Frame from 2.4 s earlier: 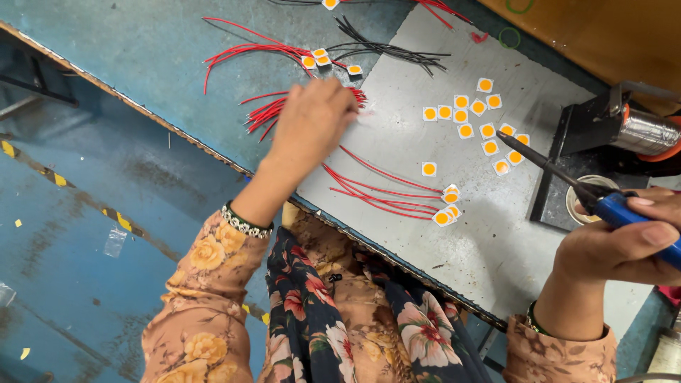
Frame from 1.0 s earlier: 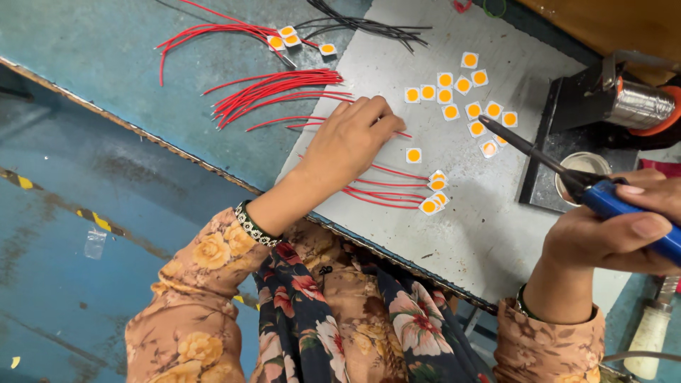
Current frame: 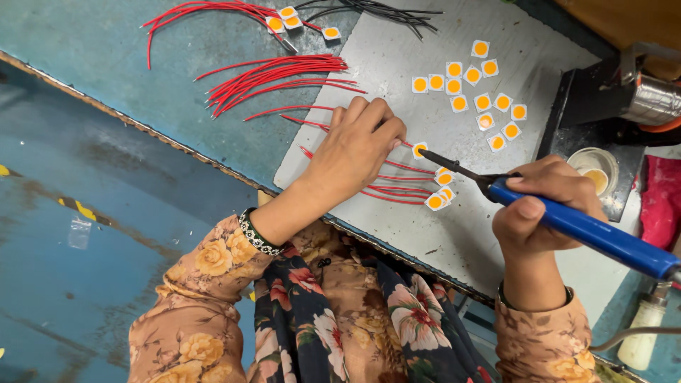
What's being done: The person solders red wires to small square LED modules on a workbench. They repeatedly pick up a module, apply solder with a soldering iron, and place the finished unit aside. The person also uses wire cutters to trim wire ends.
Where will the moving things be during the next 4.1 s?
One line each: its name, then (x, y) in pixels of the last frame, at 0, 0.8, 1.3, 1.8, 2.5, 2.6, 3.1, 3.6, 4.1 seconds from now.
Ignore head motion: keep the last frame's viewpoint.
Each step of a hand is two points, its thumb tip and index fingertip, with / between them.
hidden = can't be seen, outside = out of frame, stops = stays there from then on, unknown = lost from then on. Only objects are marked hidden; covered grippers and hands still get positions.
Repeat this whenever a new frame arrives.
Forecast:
blue-handled soldering iron: (532, 204) (513, 198) (500, 192) (502, 187) (500, 186) (499, 186) (501, 176) (505, 180) (522, 185)
right hand: (526, 201)/(536, 177) (495, 192)/(510, 171) (475, 179)/(506, 159) (481, 176)/(507, 153) (487, 176)/(511, 169) (484, 175)/(509, 172) (471, 160)/(497, 156) (477, 165)/(502, 152) (498, 170)/(515, 157)

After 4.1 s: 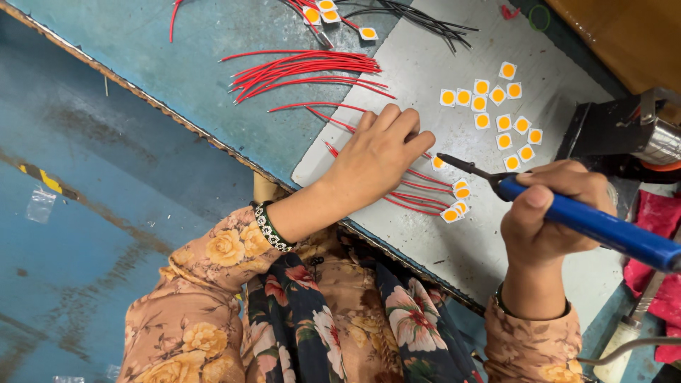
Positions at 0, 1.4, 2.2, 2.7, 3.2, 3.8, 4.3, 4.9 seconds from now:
blue-handled soldering iron: (551, 206) (555, 209) (547, 211) (546, 211) (545, 212) (543, 212) (545, 214) (570, 221)
right hand: (533, 190)/(544, 178) (533, 196)/(561, 176) (523, 195)/(552, 181) (523, 196)/(557, 188) (522, 198)/(554, 188) (519, 195)/(545, 181) (525, 201)/(551, 184) (552, 210)/(560, 187)

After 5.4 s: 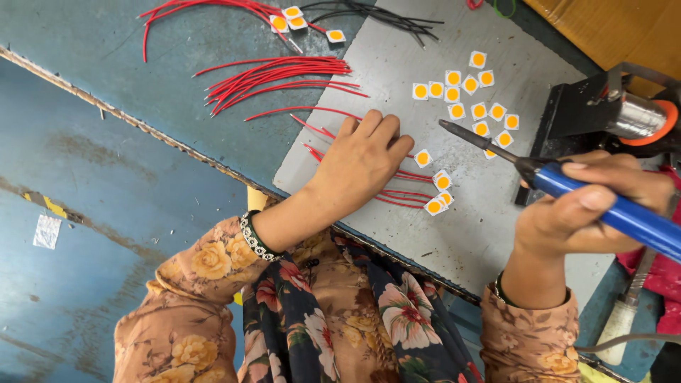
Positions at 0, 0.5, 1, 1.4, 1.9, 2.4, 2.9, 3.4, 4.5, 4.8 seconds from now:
blue-handled soldering iron: (575, 189) (637, 201) outside outside outside stops
red-handled wire cutters: hidden hidden outside outside outside outside outside hidden outside (373, 374)
square LED module: (422, 159) (440, 157) stops
red wire: (351, 144) (375, 139) stops
red wire: (303, 107) (303, 107) (313, 97) (320, 50) (356, 111) (274, 93) (293, 95) (302, 172) (342, 258) (344, 244)
left hand: (395, 157)/(402, 146) (345, 124)/(351, 106) (340, 100)/(337, 97) (365, 76)/(367, 64) (388, 115)/(393, 108) (299, 102)/(307, 94) (325, 109)/(328, 102) (338, 165)/(341, 156) (368, 227)/(379, 218) (379, 221)/(386, 214)
right hand: (604, 187)/(602, 171) (663, 219)/(629, 214) outside outside (649, 288)/(630, 263) outside outside outside outside/(382, 350) (410, 372)/(372, 348)

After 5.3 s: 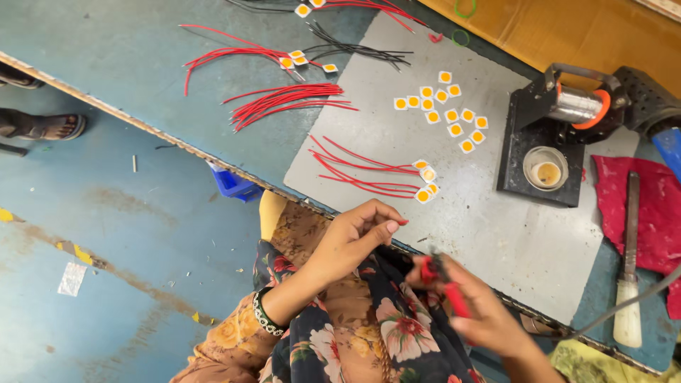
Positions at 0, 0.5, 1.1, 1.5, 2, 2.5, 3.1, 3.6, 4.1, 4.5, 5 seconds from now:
red-handled wire cutters: (445, 285) (429, 270) (427, 273) (427, 276) (428, 277) (453, 266) (500, 245) stops
red wire: (364, 243) (368, 238) (367, 238) (366, 239) (366, 240) (365, 236) (366, 237) (377, 245) (394, 236) (514, 168) (545, 156)
left hand: (396, 225)/(403, 221) (402, 237)/(410, 230) (399, 239)/(405, 232) (398, 239)/(403, 234) (398, 239)/(403, 233) (397, 236)/(405, 232) (401, 236)/(401, 229) (410, 247)/(407, 237) (430, 241)/(428, 233) (554, 197)/(556, 192) (571, 194)/(571, 191)
right hand: (447, 317)/(422, 263) (415, 277)/(425, 246) (416, 280)/(425, 247) (418, 281)/(424, 251) (419, 281)/(424, 252) (437, 267)/(448, 247) (450, 246)/(459, 230) (424, 247)/(422, 243) (485, 266)/(498, 269) (502, 276)/(517, 279) (500, 286)/(517, 287)

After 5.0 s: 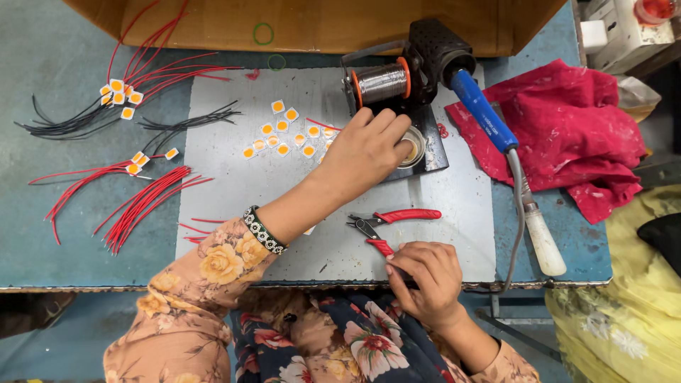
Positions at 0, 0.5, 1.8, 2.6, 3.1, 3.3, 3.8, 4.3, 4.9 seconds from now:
square LED module: (294, 165) (294, 165) (294, 165) (294, 165) (303, 176) (306, 177) (294, 201) stops
square LED module: (309, 151) (309, 151) (309, 151) (309, 151) (309, 151) (309, 151) (307, 158) (284, 187) (284, 187)
red wire: (356, 135) (361, 135) (193, 246) (194, 239) stops
left hand: (396, 152)/(395, 150) (398, 156)/(397, 154) (223, 245)/(220, 235) (225, 234)/(220, 225) stops
right hand: (390, 263)/(395, 259) (389, 264)/(395, 260) (315, 195)/(307, 180) (332, 184)/(309, 176) (331, 191)/(310, 181) (331, 186)/(311, 177) (326, 178)/(304, 162) (314, 180)/(291, 167) (319, 169)/(306, 161)

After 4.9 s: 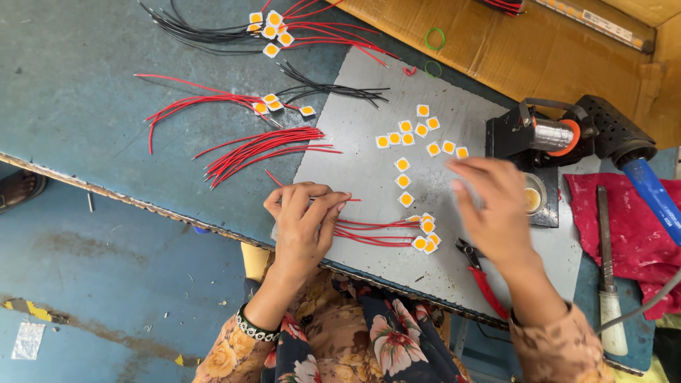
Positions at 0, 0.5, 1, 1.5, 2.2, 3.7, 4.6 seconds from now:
blue-handled soldering iron: (643, 179) (645, 180) outside (536, 219) (492, 218) (489, 222) (506, 231)
red wire: (310, 198) (337, 192) (343, 197) stops
left hand: (337, 206)/(344, 196) (370, 200)/(372, 193) (382, 205)/(382, 198) stops
right hand: (460, 187)/(454, 174) (619, 198)/(650, 197) (662, 195)/(668, 190) (548, 227)/(560, 212) (496, 231)/(502, 220) (493, 237)/(500, 222) (529, 238)/(532, 230)

